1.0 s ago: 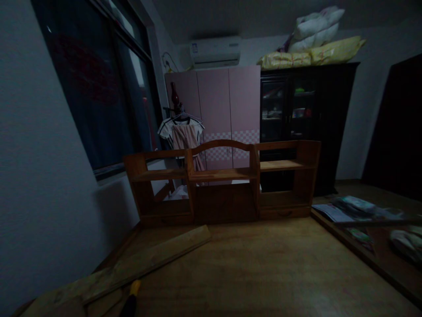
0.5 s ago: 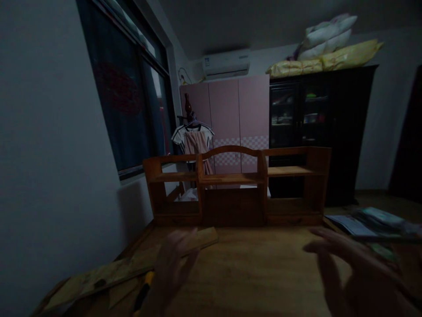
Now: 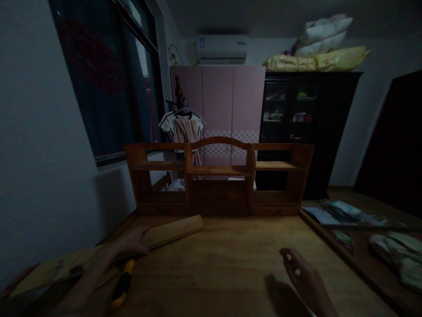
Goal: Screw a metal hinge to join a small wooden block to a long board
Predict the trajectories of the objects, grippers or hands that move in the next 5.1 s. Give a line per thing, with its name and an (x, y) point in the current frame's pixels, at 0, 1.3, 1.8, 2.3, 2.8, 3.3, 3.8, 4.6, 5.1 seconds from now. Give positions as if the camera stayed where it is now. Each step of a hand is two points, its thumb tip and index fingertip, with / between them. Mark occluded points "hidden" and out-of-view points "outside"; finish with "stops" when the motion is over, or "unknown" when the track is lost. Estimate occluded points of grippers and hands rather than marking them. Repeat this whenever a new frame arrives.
long wooden board: (120, 249) (221, 238) stops
small wooden block: (105, 276) (105, 276) (146, 270) (179, 264) (234, 268) stops
small metal hinge: hidden (121, 249) (121, 249) (121, 249) (121, 249) (120, 247) (166, 240) (230, 230) (232, 228)
left hand: (145, 249)/(152, 229) (224, 246)/(219, 225) unknown
right hand: (287, 260)/(282, 255) (247, 247)/(248, 228) (246, 246)/(247, 228) (246, 247)/(248, 228) (254, 236)/(249, 231) (253, 236)/(249, 232) (254, 236)/(249, 231) (235, 226)/(231, 228) (236, 225)/(237, 231)

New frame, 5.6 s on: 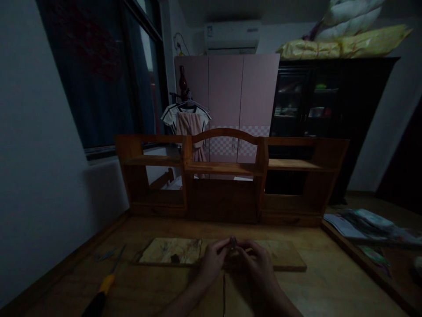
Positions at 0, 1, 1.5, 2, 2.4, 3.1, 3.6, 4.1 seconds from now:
small metal hinge: (233, 244) (226, 242) (228, 240) (232, 246) (234, 243) (237, 248) (233, 247) (229, 268)
left hand: (232, 245)/(236, 238) (233, 244)/(235, 241) (231, 244)/(233, 243) (228, 247)/(232, 245) (233, 247)/(232, 246) (235, 250)/(234, 243) (235, 249)/(235, 245) (224, 251)/(224, 249)
right hand: (238, 248)/(236, 247) (241, 251)/(230, 240) (238, 247)/(232, 243) (238, 249)/(233, 244) (241, 245)/(240, 246) (241, 250)/(235, 246) (241, 249)/(237, 244) (232, 261)/(230, 261)

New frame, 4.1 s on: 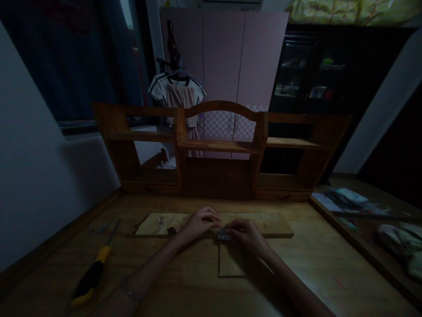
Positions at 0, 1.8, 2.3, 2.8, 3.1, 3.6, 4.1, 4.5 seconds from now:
yellow and black screwdriver: (101, 259) (101, 259) (137, 218) (169, 180) (249, 189) (233, 201) (234, 205) (230, 206)
right hand: (228, 230)/(225, 230) (228, 219)/(222, 214) unknown

